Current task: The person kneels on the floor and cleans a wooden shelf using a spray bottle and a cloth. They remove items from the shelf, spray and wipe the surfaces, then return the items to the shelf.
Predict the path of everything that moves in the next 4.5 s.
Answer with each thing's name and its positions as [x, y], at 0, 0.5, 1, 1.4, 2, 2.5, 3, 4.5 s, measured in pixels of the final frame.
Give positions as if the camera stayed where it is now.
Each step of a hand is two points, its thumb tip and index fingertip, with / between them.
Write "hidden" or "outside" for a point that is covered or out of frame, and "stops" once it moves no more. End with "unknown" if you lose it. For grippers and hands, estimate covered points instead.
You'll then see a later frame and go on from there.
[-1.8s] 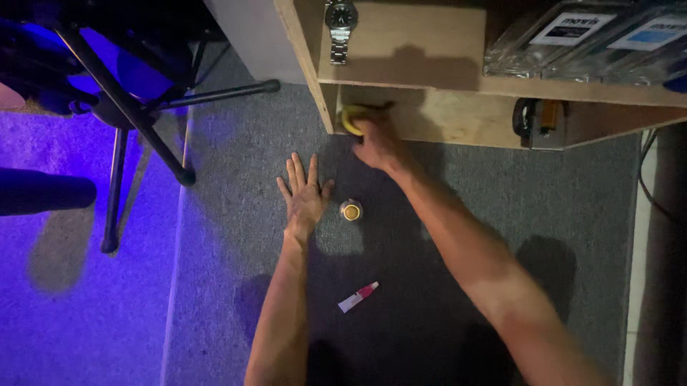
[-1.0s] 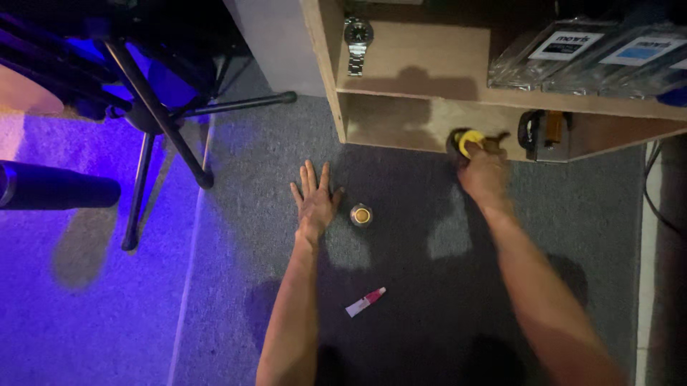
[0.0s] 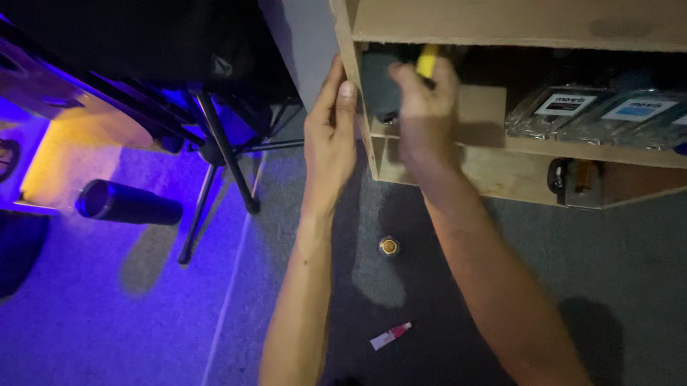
dark gray and yellow cleaning cloth: [399, 77] [398, 131] [380, 95] [421, 101] [405, 114] [388, 119] [431, 155] outside
left hand: [346, 87]/[338, 57] [351, 77]/[346, 58] [351, 79]/[353, 60] [353, 79]/[355, 62] [349, 80]/[354, 66] [354, 80]/[355, 62] [362, 99]/[360, 82] [340, 58]/[331, 27]
right hand: [398, 68]/[407, 55] [404, 132]/[405, 110] [387, 99]/[382, 88] [429, 98]/[426, 88] [403, 117]/[408, 95] [383, 140]/[382, 128] [430, 182]/[439, 153] outside

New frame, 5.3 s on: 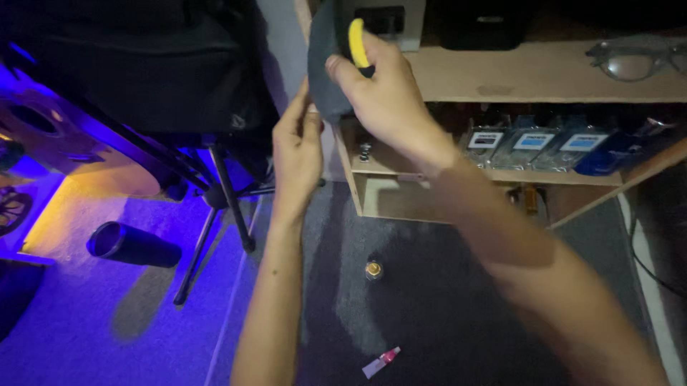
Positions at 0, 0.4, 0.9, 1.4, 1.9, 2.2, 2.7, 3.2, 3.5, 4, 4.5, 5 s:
dark gray and yellow cleaning cloth: [336, 56] [451, 216] outside outside [517, 58] [390, 70] [418, 81] [527, 97] [604, 169] [522, 223] [475, 262] [483, 269]
left hand: [315, 108]/[309, 81] [319, 109]/[310, 80] [331, 112]/[312, 84] [422, 127]/[429, 89] [412, 127]/[413, 83] [371, 129]/[364, 88] [359, 137]/[353, 95] [357, 139]/[351, 97] [360, 136]/[355, 97] [474, 192]/[481, 165] [448, 254]/[446, 255] [390, 267]/[362, 258]
right hand: [330, 60]/[328, 49] [478, 252]/[468, 229] outside outside [540, 87]/[526, 53] [427, 110]/[402, 76] [450, 102]/[423, 81] [558, 117]/[542, 100] [628, 185]/[608, 175] [557, 217]/[526, 205] [476, 263]/[468, 247] [481, 277]/[476, 268]

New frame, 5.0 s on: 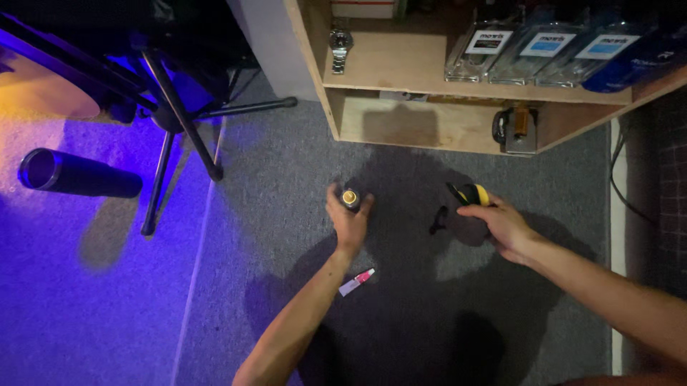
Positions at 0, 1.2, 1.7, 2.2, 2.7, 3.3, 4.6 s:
dark gray and yellow cleaning cloth: [466, 202] [478, 190] [481, 190] [481, 191] [469, 193] [502, 188] hidden
small clear spray bottle with gold top: [350, 198] [463, 236] [464, 236] [433, 212] [386, 214] [395, 210] [395, 210]
left hand: [367, 199]/[337, 189] [474, 234]/[471, 187] [474, 233]/[472, 188] [439, 221]/[426, 183] [389, 222]/[387, 199] [352, 195]/[358, 165] unknown
right hand: [462, 209]/[458, 200] [493, 184]/[481, 187] [495, 186]/[484, 188] [490, 186]/[479, 181] [468, 207]/[472, 188] [506, 206]/[507, 169] unknown

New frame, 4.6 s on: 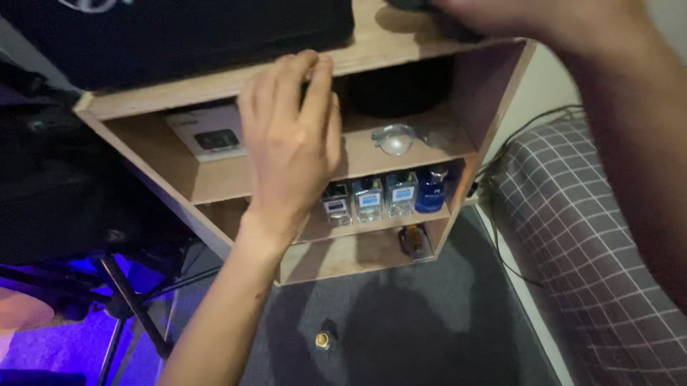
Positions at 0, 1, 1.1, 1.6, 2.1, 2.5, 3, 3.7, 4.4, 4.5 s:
dark gray and yellow cleaning cloth: [440, 15] outside outside outside outside outside outside [463, 40] [111, 89] [48, 82]
black Alctron hard case: [193, 32] [193, 32] [193, 32] [193, 32] [193, 32] [247, 105] [238, 127] outside outside outside
left hand: [331, 99]/[324, 58] [326, 113]/[320, 65] [325, 106]/[317, 58] [300, 62]/[299, 7] outside outside outside unknown
right hand: [445, 3]/outside outside outside [446, 15]/outside outside outside outside [467, 69]/[474, 38] [98, 125]/[105, 85] [48, 111]/[53, 71]

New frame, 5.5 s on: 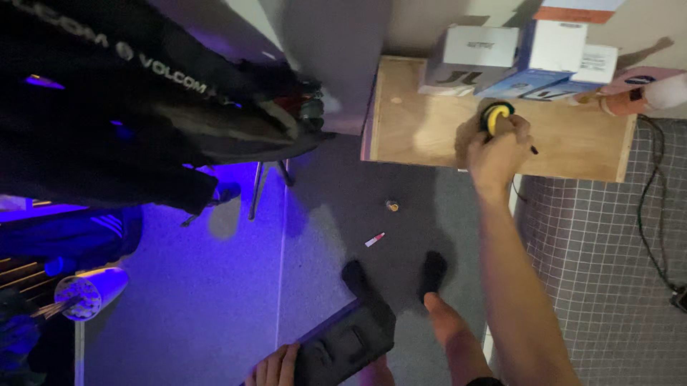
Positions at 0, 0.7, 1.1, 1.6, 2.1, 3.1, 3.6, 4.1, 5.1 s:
dark gray and yellow cleaning cloth: [497, 118] [376, 128] [444, 189] [520, 254] [515, 302] [497, 325] [490, 329] [488, 334] [484, 309]
black Alctron hard case: [327, 352] [312, 356] [315, 327] [394, 226] [473, 159] [485, 140] [487, 140] [489, 139] [518, 148]
left hand: [294, 365]/[291, 342] [276, 373]/[276, 352] [316, 357]/[293, 309] [379, 258]/[379, 196] [450, 197]/[472, 124] [471, 174]/[493, 105] [474, 172]/[495, 104] [468, 178]/[494, 104] [472, 220]/[468, 168]
right hand: [485, 137]/[497, 119] [373, 145]/[376, 124] [468, 190]/[449, 186] [544, 255]/[528, 250] [537, 303]/[523, 301] [514, 323]/[501, 322] [505, 326]/[489, 325] [503, 331]/[488, 329] [498, 307]/[488, 299]

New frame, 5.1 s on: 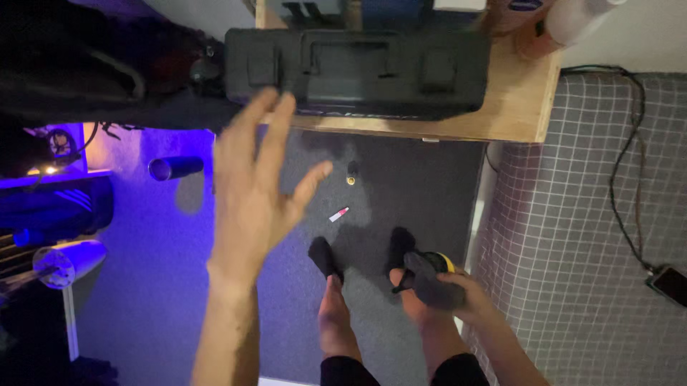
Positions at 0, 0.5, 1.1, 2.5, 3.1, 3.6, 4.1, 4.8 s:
dark gray and yellow cleaning cloth: [432, 279] [412, 240] [402, 193] [420, 197] [388, 192] [376, 190] [374, 189] [359, 214]
small clear spray bottle with gold top: [351, 178] [351, 178] [351, 178] [386, 214] [369, 221] [355, 214] [343, 197] [332, 217]
left hand: [327, 170]/[285, 100] [357, 238]/[347, 220] [361, 198]/[350, 184] [391, 215]/[392, 193] [380, 219]/[375, 201] [364, 214]/[355, 195] [347, 200]/[343, 193] [329, 212]/[323, 197]
right hand: [444, 276]/[438, 268] [419, 235]/[416, 225] [404, 202]/[405, 192] [422, 197]/[420, 186] [394, 190]/[390, 180] [381, 187]/[377, 178] [375, 186]/[375, 175] [356, 220]/[353, 194]

